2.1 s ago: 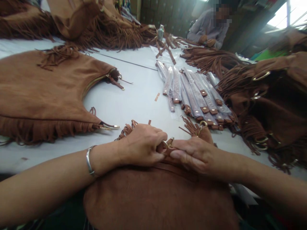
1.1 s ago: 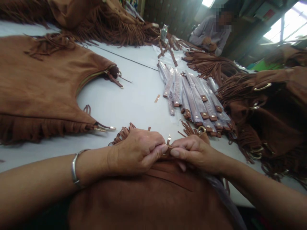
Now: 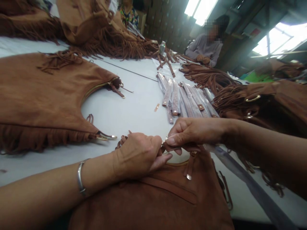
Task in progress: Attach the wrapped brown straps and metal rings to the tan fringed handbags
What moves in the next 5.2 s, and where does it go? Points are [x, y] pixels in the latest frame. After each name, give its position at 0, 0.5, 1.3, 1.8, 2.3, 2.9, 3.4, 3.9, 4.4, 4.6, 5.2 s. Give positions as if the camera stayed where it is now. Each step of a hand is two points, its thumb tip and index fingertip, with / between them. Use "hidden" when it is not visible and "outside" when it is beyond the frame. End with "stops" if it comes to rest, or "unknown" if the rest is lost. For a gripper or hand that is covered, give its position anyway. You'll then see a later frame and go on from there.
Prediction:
tan fringed handbag: [153, 197] [157, 199] [147, 190] [160, 195] [166, 205] [176, 182] [180, 179] [176, 190] [171, 203] [174, 200] [173, 196]
plastic-wrapped brown strap: [235, 167] [238, 182] [235, 161] [234, 154] [236, 155] [234, 138] [223, 137] [225, 141] [223, 144] [232, 144] [226, 147]
gold metal ring: [164, 144] [167, 148] [154, 145] [164, 142] [165, 144] [170, 139] [171, 140] [169, 141] [168, 141] [171, 139] [172, 137]
left hand: [170, 155]/[157, 150] [170, 156]/[164, 154] [167, 163]/[164, 159] [163, 145]/[158, 142] [163, 147]/[155, 147] [171, 141]/[165, 143] [169, 141]/[164, 143] [168, 142]/[162, 143] [169, 142]/[163, 142] [173, 139]/[164, 139] [173, 139]/[165, 138]
right hand: [166, 144]/[182, 154] [173, 151]/[189, 158] [165, 142]/[175, 147] [172, 145]/[174, 147] [169, 147]/[167, 148] [175, 142]/[175, 143] [177, 141]/[178, 145] [173, 143]/[174, 144] [169, 144]/[173, 145] [176, 138]/[177, 140] [177, 139]/[175, 138]

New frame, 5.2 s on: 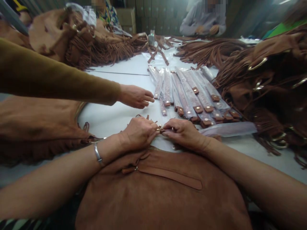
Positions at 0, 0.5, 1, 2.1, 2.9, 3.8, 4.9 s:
tan fringed handbag: [161, 190] [167, 196] [166, 198] [167, 180] [163, 177] [156, 167] [159, 163]
plastic-wrapped brown strap: [221, 130] [228, 132] [207, 143] [186, 135] [198, 143] [188, 137] [199, 145]
gold metal ring: [159, 130] [160, 132] [162, 131] [154, 127] [152, 128] [151, 128] [151, 125]
left hand: [159, 132]/[152, 133] [159, 132]/[154, 135] [164, 138]/[157, 131] [158, 135]/[155, 135] [157, 138]/[152, 139] [157, 142]/[154, 141] [156, 138]/[157, 127]
right hand: [164, 132]/[164, 131] [165, 133]/[166, 136] [169, 129]/[177, 138] [162, 123]/[172, 133] [158, 122]/[171, 135] [159, 126]/[171, 139] [160, 129]/[168, 140]

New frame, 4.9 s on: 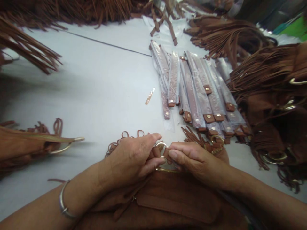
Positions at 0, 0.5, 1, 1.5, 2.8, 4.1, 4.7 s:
tan fringed handbag: [166, 203] [174, 222] outside hidden [131, 183] hidden outside
plastic-wrapped brown strap: [228, 197] [241, 190] [293, 198] hidden [168, 111] stops
gold metal ring: [161, 151] [153, 138] [157, 143] hidden [75, 114] stops
gold metal ring: [217, 142] [217, 142] [217, 142] [217, 142] [161, 124] [170, 201] [163, 178]
left hand: [161, 158]/[163, 142] [158, 151]/[160, 137] [179, 166]/[166, 154] unknown
right hand: [169, 151]/[177, 166] [211, 186]/[197, 157] [278, 195]/[269, 194] unknown

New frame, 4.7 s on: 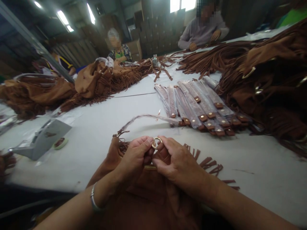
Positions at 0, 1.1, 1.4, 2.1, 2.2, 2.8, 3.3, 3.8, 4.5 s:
tan fringed handbag: [141, 198] [144, 200] [148, 195] [149, 194] [149, 193] [153, 194] [153, 196] [155, 195] [157, 174]
gold metal ring: [157, 144] [160, 149] [167, 147] [171, 145] [173, 145] [170, 148] [172, 148] [174, 150] [176, 147]
left hand: [156, 138]/[152, 151] [164, 141]/[156, 150] [168, 140]/[163, 151] [173, 143]/[166, 152] [174, 141]/[169, 151] [166, 152]/[166, 156] [172, 148]/[165, 155] [173, 147]/[168, 156] [175, 132]/[170, 133]
right hand: [157, 158]/[156, 147] [164, 163]/[160, 141] [168, 159]/[166, 144] [171, 161]/[170, 138] [172, 161]/[171, 138] [170, 160]/[174, 136] [172, 161]/[171, 139] [173, 161]/[174, 144] [177, 157]/[174, 147]

